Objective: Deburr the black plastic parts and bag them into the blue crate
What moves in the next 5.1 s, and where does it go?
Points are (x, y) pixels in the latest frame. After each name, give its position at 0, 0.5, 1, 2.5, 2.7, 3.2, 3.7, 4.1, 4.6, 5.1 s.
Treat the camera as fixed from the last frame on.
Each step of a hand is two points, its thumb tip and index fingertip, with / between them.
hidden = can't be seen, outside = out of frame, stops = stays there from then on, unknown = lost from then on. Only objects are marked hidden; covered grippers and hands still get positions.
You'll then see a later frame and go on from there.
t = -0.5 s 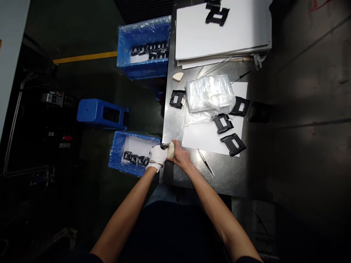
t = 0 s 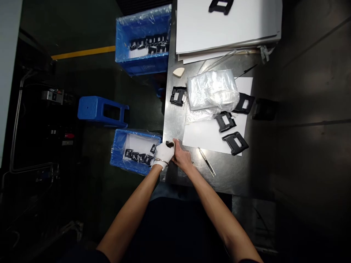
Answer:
black plastic frame part: (169, 145) (171, 143) (170, 145) (169, 134) (169, 143) (157, 153) (130, 178) outside hidden hidden
beige wedge sponge: (174, 148) hidden hidden hidden hidden hidden (170, 147) (167, 153) (162, 162) (162, 162)
right hand: (172, 156)/(176, 138) (171, 157)/(175, 139) (171, 156)/(176, 139) (170, 154)/(177, 139) (170, 154)/(177, 138) (170, 154)/(177, 138) (166, 154)/(177, 138) (156, 164)/(164, 153) unknown

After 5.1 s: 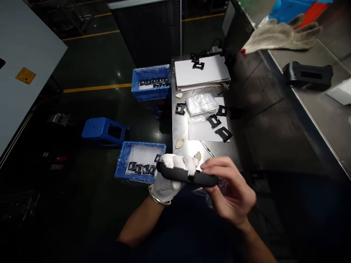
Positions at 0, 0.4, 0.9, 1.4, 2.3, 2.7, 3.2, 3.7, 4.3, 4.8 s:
black plastic frame part: (187, 175) (202, 169) (211, 175) (209, 170) (211, 170) (210, 170) (210, 171) (212, 173) (207, 167) (206, 165)
small clear plastic bag: (211, 194) (227, 190) (234, 195) (234, 194) (234, 192) (234, 193) (231, 194) (231, 195) (223, 188) (210, 187)
left hand: (184, 179)/(186, 169) (196, 177)/(193, 166) (204, 175)/(200, 169) (206, 182)/(204, 172) (201, 165)/(203, 160) (203, 166)/(204, 161) (201, 167)/(204, 162) (201, 171)/(202, 164) (211, 173)/(201, 165) (208, 169)/(198, 166)
right hand: (206, 186)/(206, 175) (218, 177)/(220, 172) (228, 178)/(229, 174) (230, 180)/(229, 176) (226, 177)/(228, 170) (226, 178)/(230, 170) (226, 177)/(228, 172) (226, 178)/(228, 172) (216, 175)/(217, 163) (209, 165)/(216, 167)

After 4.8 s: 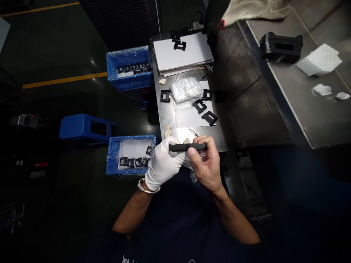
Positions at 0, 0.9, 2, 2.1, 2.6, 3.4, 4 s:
black plastic frame part: (188, 147) (190, 144) (189, 146) (189, 146) (191, 146) (189, 157) (117, 177)
small clear plastic bag: (192, 167) (192, 163) (192, 167) (192, 167) (197, 166) (213, 174) hidden
left hand: (191, 151)/(181, 149) (192, 147)/(184, 149) (190, 151)/(180, 151) (188, 150)/(178, 151) (195, 155)/(186, 155) (196, 166)/(185, 158) (122, 179)/(111, 174)
right hand: (190, 146)/(197, 147) (198, 140)/(199, 143) (195, 147)/(200, 146) (191, 149)/(200, 145) (211, 145)/(202, 148) (220, 150)/(207, 146) (147, 154)/(153, 152)

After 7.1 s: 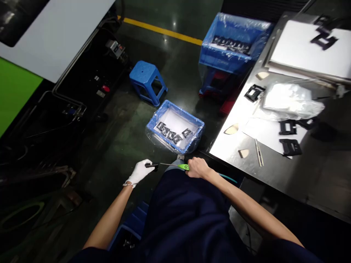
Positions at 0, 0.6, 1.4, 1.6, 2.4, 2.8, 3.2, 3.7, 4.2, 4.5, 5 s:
black plastic frame part: (152, 166) (158, 144) (158, 139) (156, 139) (206, 153) (238, 163) (231, 158) (247, 148) (266, 155) (255, 152) (249, 156)
small clear plastic bag: hidden hidden hidden hidden (214, 138) (256, 165) (255, 156) (254, 154) (270, 165) (267, 160) (262, 162)
green air blow gun: (183, 167) (204, 131) (207, 137) (206, 138) (209, 140) stops
left hand: (155, 166)/(152, 165) (160, 144)/(157, 143) (161, 139)/(157, 138) (158, 139)/(156, 138) (214, 148)/(212, 143) (247, 158)/(244, 159) (243, 155)/(234, 156) (251, 151)/(241, 144) (273, 161)/(265, 153) (257, 158)/(251, 150) (248, 164)/(246, 157)
right hand: (187, 172)/(190, 168) (199, 132)/(204, 131) (205, 138)/(210, 137) (204, 140)/(208, 138) (215, 131)/(218, 127) (263, 148)/(257, 152) (266, 144)/(268, 158) (262, 143)/(260, 150) (269, 148)/(263, 153) (277, 151)/(265, 150) (279, 151)/(269, 155)

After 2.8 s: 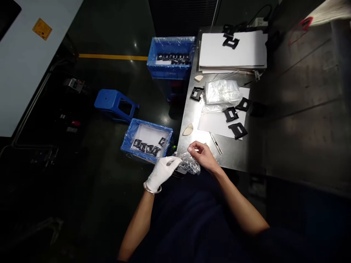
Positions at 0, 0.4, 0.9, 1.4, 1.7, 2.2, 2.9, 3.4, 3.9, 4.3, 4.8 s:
black plastic frame part: (177, 167) (174, 163) (174, 153) (180, 157) (179, 155) (181, 159) (176, 154) (172, 156) (172, 156) (174, 152) (171, 151)
small clear plastic bag: (189, 164) (189, 155) (188, 154) (189, 163) (190, 158) (188, 161) (178, 150) (178, 151) (179, 152) (178, 150) (172, 150)
left hand: (181, 160)/(183, 160) (180, 158)/(178, 160) (175, 155)/(170, 150) (184, 161)/(180, 155) (180, 160)/(177, 154) (181, 166)/(180, 160) (175, 161)/(176, 155) (175, 160)/(173, 156) (175, 160)/(172, 156) (176, 157)/(176, 149) (165, 150)/(170, 144)
right hand: (187, 148)/(190, 151) (189, 144)/(198, 154) (189, 143)/(194, 148) (186, 149)/(191, 152) (192, 149)/(192, 149) (190, 150)/(190, 154) (181, 159)/(181, 163) (182, 162)/(178, 163) (181, 164)/(177, 165) (180, 162)/(177, 164) (178, 162)/(176, 166)

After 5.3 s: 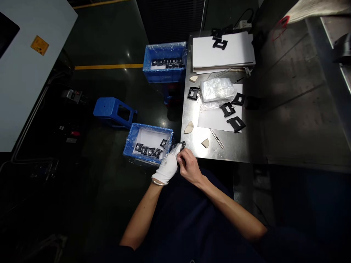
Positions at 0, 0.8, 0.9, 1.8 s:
black plastic frame part: (172, 158) (165, 175) (165, 172) (151, 165)
small clear plastic bag: (179, 149) (165, 175) (165, 171) (151, 165)
right hand: (179, 158)/(179, 161) (168, 159)/(172, 162) (167, 157)/(172, 160) (157, 162)/(158, 164)

